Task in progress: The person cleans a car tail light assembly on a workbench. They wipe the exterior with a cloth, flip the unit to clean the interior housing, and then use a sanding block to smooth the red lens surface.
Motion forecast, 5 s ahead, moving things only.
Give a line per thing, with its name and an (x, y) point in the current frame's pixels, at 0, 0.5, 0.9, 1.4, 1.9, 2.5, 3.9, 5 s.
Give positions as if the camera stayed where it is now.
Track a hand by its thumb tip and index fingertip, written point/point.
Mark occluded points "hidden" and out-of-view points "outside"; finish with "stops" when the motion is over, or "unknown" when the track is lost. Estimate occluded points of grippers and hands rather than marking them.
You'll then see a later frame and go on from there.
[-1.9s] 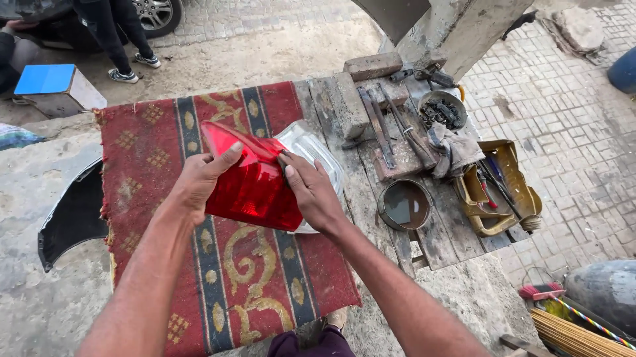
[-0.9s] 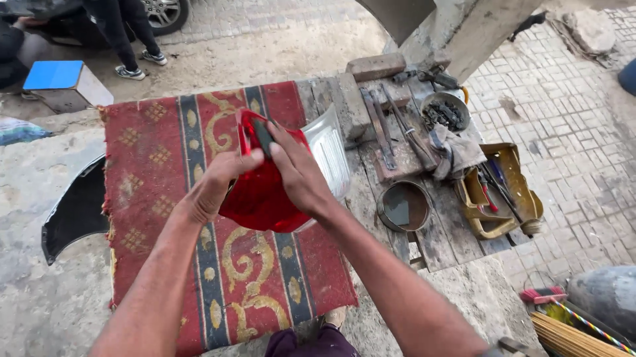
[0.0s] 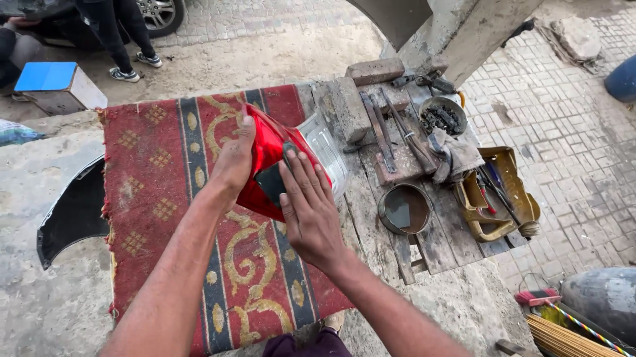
red and clear car tail light: (286, 164) (287, 165) (289, 163) (290, 160) (288, 168) (281, 176) (281, 171) (277, 176)
dark sandpaper piece: (277, 177) (272, 147) (275, 161) (281, 186) (257, 147) (254, 164) (279, 175) (264, 202)
left hand: (252, 119)/(268, 171) (259, 109)/(271, 172) (251, 117)/(264, 165) (250, 117)/(269, 160) (250, 110)/(291, 147) (227, 132)/(283, 136) (241, 133)/(254, 157) (239, 138)/(247, 161)
right hand: (282, 194)/(278, 161) (284, 154)/(280, 125) (282, 169)/(278, 138) (285, 205)/(284, 172) (259, 156)/(259, 126) (260, 172)/(254, 140) (280, 198)/(278, 163) (269, 220)/(259, 193)

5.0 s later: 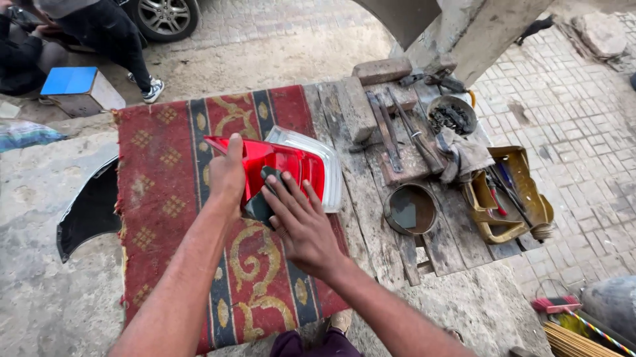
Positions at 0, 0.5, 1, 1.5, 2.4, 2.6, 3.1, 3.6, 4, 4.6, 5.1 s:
red and clear car tail light: (279, 174) (283, 167) (290, 164) (293, 162) (290, 160) (293, 160) (294, 161) (292, 164) (289, 165) (275, 174) (273, 173)
dark sandpaper piece: (264, 198) (265, 161) (279, 179) (278, 153) (285, 180) (301, 144) (304, 154) (321, 163) (320, 157) (292, 210) (290, 195)
left hand: (241, 136)/(251, 159) (242, 134)/(253, 159) (248, 128)/(261, 164) (256, 124)/(265, 163) (255, 126)/(264, 160) (259, 125)/(272, 155) (261, 126)/(272, 156) (258, 130)/(269, 160) (256, 132)/(267, 158) (219, 143)/(237, 169) (262, 157)/(239, 172)
right hand: (269, 217)/(259, 189) (273, 166)/(264, 140) (287, 195)/(275, 165) (289, 160)/(279, 132) (291, 201)/(284, 168) (301, 156)/(302, 134) (306, 170)/(304, 141) (313, 181)/(312, 159) (311, 173)/(316, 148) (276, 253)/(289, 201) (284, 222)/(286, 188)

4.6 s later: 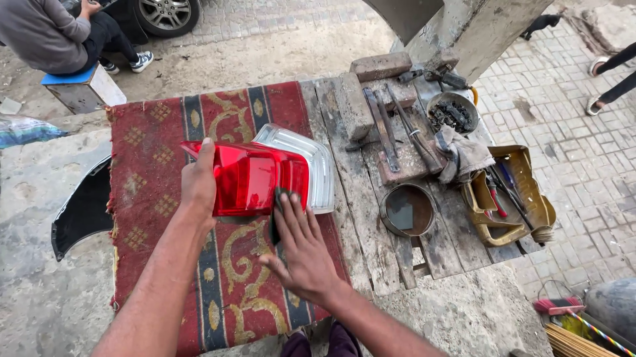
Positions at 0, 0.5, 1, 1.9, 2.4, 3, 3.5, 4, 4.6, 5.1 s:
dark sandpaper piece: (280, 212) (279, 196) (328, 195) (257, 170) (236, 150) (245, 146) (217, 177) (246, 138) (222, 172) (247, 114)
left hand: (207, 141)/(225, 168) (249, 157)/(227, 172) (239, 175)/(203, 155) (216, 123)/(230, 134) (186, 122)/(230, 137) (191, 121)/(236, 138) (162, 125)/(236, 136) (167, 127)/(240, 139) (164, 130)/(232, 142) (231, 140)/(232, 170)
right hand: (262, 257)/(278, 203) (272, 225)/(276, 189) (333, 189)/(335, 182) (261, 180)/(257, 148) (234, 158)/(231, 130) (248, 149)/(246, 123) (217, 196)/(208, 165) (252, 137)/(258, 117) (219, 180)/(214, 151) (255, 113)/(254, 94)

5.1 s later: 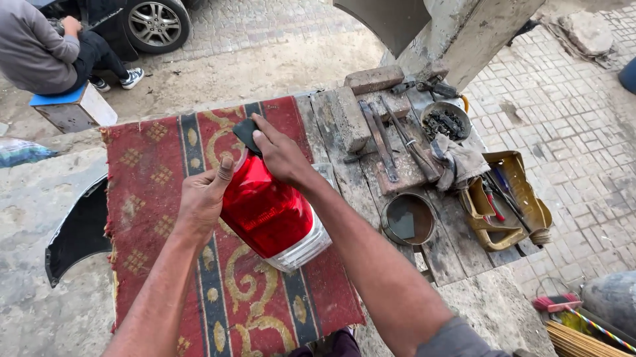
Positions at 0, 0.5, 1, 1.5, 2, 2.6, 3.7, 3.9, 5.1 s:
red and clear car tail light: (272, 205) (263, 197) (258, 198) (270, 194) (265, 199) (272, 200) (273, 204) (280, 204) (288, 210)
dark sandpaper piece: (247, 134) (237, 181) (259, 195) (216, 188) (234, 217) (242, 189) (249, 221) (256, 197) (238, 220)
left hand: (234, 161)/(236, 191) (221, 159)/(216, 156) (202, 163)/(198, 169) (195, 162)/(217, 166) (170, 163)/(216, 166) (194, 162)/(227, 169) (206, 165)/(242, 168) (203, 169)/(243, 173) (185, 184)/(254, 173)
right hand: (256, 132)/(253, 113) (247, 180)/(238, 151) (266, 202)/(265, 175) (214, 207)/(209, 173) (235, 235)/(230, 200) (227, 203)/(252, 163) (225, 255)/(255, 190) (236, 214)/(263, 167) (246, 233)/(234, 206)

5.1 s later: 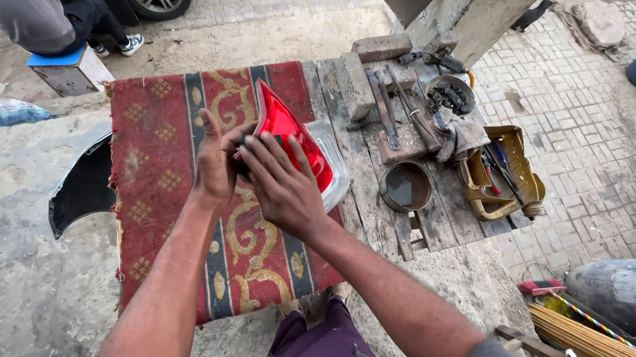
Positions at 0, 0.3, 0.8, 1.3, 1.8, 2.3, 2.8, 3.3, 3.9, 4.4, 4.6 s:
red and clear car tail light: (292, 157) (289, 152) (290, 156) (282, 149) (285, 153) (287, 154) (275, 147) (273, 154) (278, 149) (282, 146) (284, 153)
dark sandpaper piece: (243, 161) (253, 174) (257, 133) (266, 173) (262, 141) (287, 138) (272, 149) (274, 123) (287, 132) (263, 108) (253, 97)
left hand: (194, 118)/(260, 121) (205, 117)/(257, 127) (252, 126)/(258, 125) (245, 118)/(253, 126) (249, 119)/(255, 120) (260, 121)/(263, 125) (228, 116)/(234, 130) (222, 123)/(224, 131) (231, 118)/(230, 118) (240, 119)/(234, 114) (244, 126)/(238, 121)
right hand: (251, 174)/(240, 147) (263, 180)/(254, 148) (261, 144)/(265, 114) (245, 206)/(265, 155) (248, 149)/(266, 109) (272, 143)/(291, 118) (266, 156)/(281, 136) (263, 124)/(271, 118) (286, 134)/(287, 119) (264, 77)/(253, 75) (263, 94)/(252, 87)

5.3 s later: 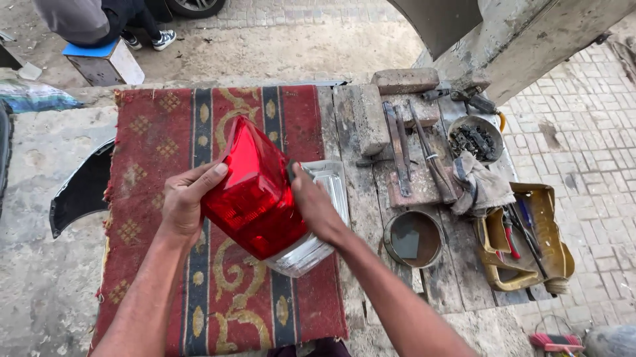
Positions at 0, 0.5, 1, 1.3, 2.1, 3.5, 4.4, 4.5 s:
dark sandpaper piece: (292, 173) (277, 168) (288, 203) (307, 172) (321, 187) (279, 170) (262, 174) (263, 150)
left hand: (229, 168)/(227, 159) (233, 168)/(233, 162) (227, 169)/(229, 168) (235, 169)/(236, 170) (262, 172)/(252, 184) (216, 160)/(242, 183) (231, 157)/(264, 176) (235, 159)/(266, 174)
right hand: (299, 179)/(295, 166) (285, 190)/(292, 166) (276, 225)/(292, 187) (296, 169)/(297, 160) (317, 202)/(313, 188) (262, 218)/(271, 177) (251, 228)/(256, 182) (254, 187)/(259, 153)

